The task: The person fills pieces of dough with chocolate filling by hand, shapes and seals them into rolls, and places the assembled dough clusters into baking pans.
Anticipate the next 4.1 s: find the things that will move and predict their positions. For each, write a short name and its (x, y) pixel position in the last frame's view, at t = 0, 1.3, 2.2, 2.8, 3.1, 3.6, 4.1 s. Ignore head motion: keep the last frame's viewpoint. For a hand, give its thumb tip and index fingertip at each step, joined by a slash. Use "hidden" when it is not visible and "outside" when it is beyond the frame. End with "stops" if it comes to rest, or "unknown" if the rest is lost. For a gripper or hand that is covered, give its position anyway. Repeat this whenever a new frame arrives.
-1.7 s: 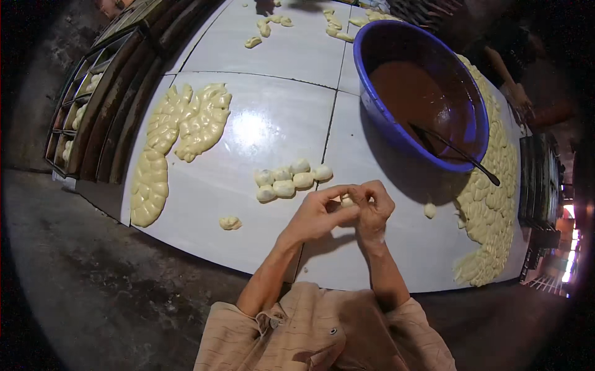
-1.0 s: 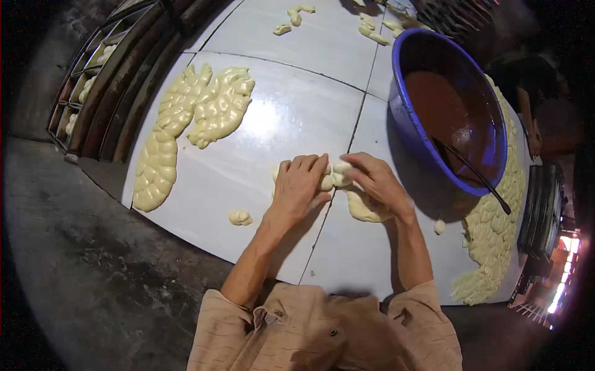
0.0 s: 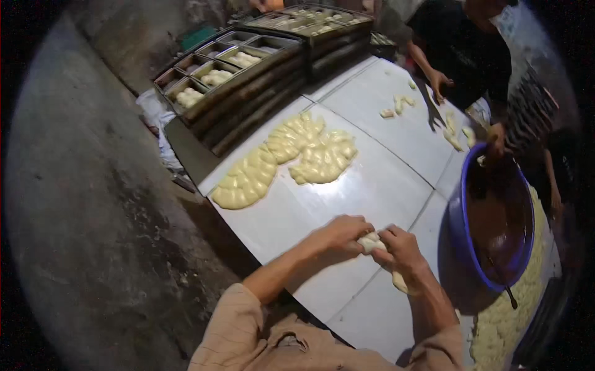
cluster of filled dough balls: (369, 242) (271, 49) (267, 45) stops
pale dough piece: (401, 281) (401, 281) (401, 281) (402, 279) (407, 285) (392, 261) (375, 248)
left hand: (361, 249)/(368, 232) (266, 57)/(279, 50) (238, 34)/(249, 26) (298, 148)/(321, 130) (393, 280)/(414, 263) (371, 249)/(379, 239) (359, 241)/(368, 240)
right hand: (371, 251)/(377, 234) (277, 52)/(287, 41) (339, 160)/(345, 162) (406, 295)/(422, 286) (405, 291)/(412, 284) (386, 262)/(390, 253) (369, 246)/(370, 244)

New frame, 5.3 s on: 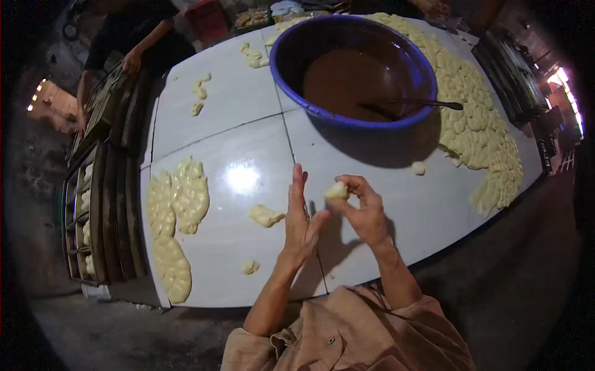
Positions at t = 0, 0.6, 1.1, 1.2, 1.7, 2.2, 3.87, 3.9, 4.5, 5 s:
pale dough piece: (337, 192) (350, 104) (352, 112) (340, 134) (297, 191) (281, 213) (292, 239) stops
pale dough piece: (266, 215) (266, 215) (266, 215) (266, 215) (266, 215) hidden (276, 210) (278, 209) (273, 216) (266, 214)
left hand: (335, 211)/(299, 166) (341, 192)/(333, 174) (334, 171)/(338, 163) (328, 155)/(341, 151) (296, 190)/(297, 182) (275, 195)/(281, 191) (266, 222)/(264, 191) (268, 219)/(266, 192) (266, 221)/(261, 215) (264, 228)/(250, 200)
right hand: (334, 198)/(337, 184) (346, 92)/(347, 94) (342, 90)/(341, 96) (340, 106)/(337, 110) (304, 201)/(298, 184) (290, 218)/(282, 202) (273, 214)/(271, 199) (276, 209)/(274, 199) (267, 204)/(268, 204) (253, 221)/(257, 218)

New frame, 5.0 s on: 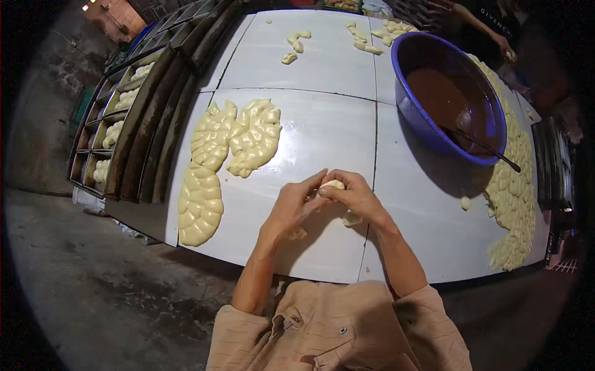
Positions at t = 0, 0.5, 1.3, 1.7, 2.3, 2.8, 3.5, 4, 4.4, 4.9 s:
pale dough piece: (332, 186) (327, 190) (361, 179) (394, 174) (420, 128) (440, 121) (361, 152) (357, 157) (364, 168) (345, 191)
left hand: (326, 199)/(321, 166) (314, 197)/(315, 181) (347, 185)/(332, 155) (405, 191)/(376, 138) (376, 183)/(372, 168) (386, 179)/(383, 166) (355, 151)/(357, 148) (353, 146)/(354, 142) (359, 165)/(367, 156) (339, 176)/(344, 175)
right hand: (321, 188)/(321, 186) (323, 192)/(326, 190) (361, 178)/(363, 166) (403, 162)/(397, 158) (419, 131)/(417, 130) (438, 104)/(433, 109) (363, 161)/(365, 143) (359, 173)/(358, 153) (363, 162)/(370, 155) (358, 193)/(358, 183)

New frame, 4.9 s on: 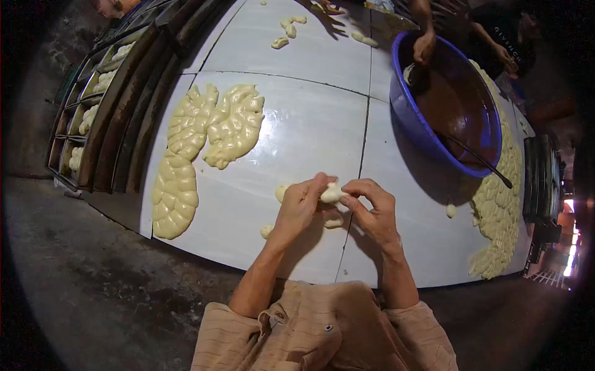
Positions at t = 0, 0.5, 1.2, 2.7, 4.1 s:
pale dough piece: (331, 193) (336, 211) hidden (321, 207) hidden
small pale dough piece: (283, 193) (283, 193) (291, 194) (290, 224) (355, 212)
left hand: (325, 176)/(331, 174) (336, 222)/(335, 190) (291, 191)/(291, 186) (279, 232)/(278, 220) (353, 230)/(342, 162)
right hand: (345, 197)/(345, 185) (343, 210)/(339, 203) (315, 204)/(324, 176) (284, 225)/(283, 222) (358, 208)/(356, 195)

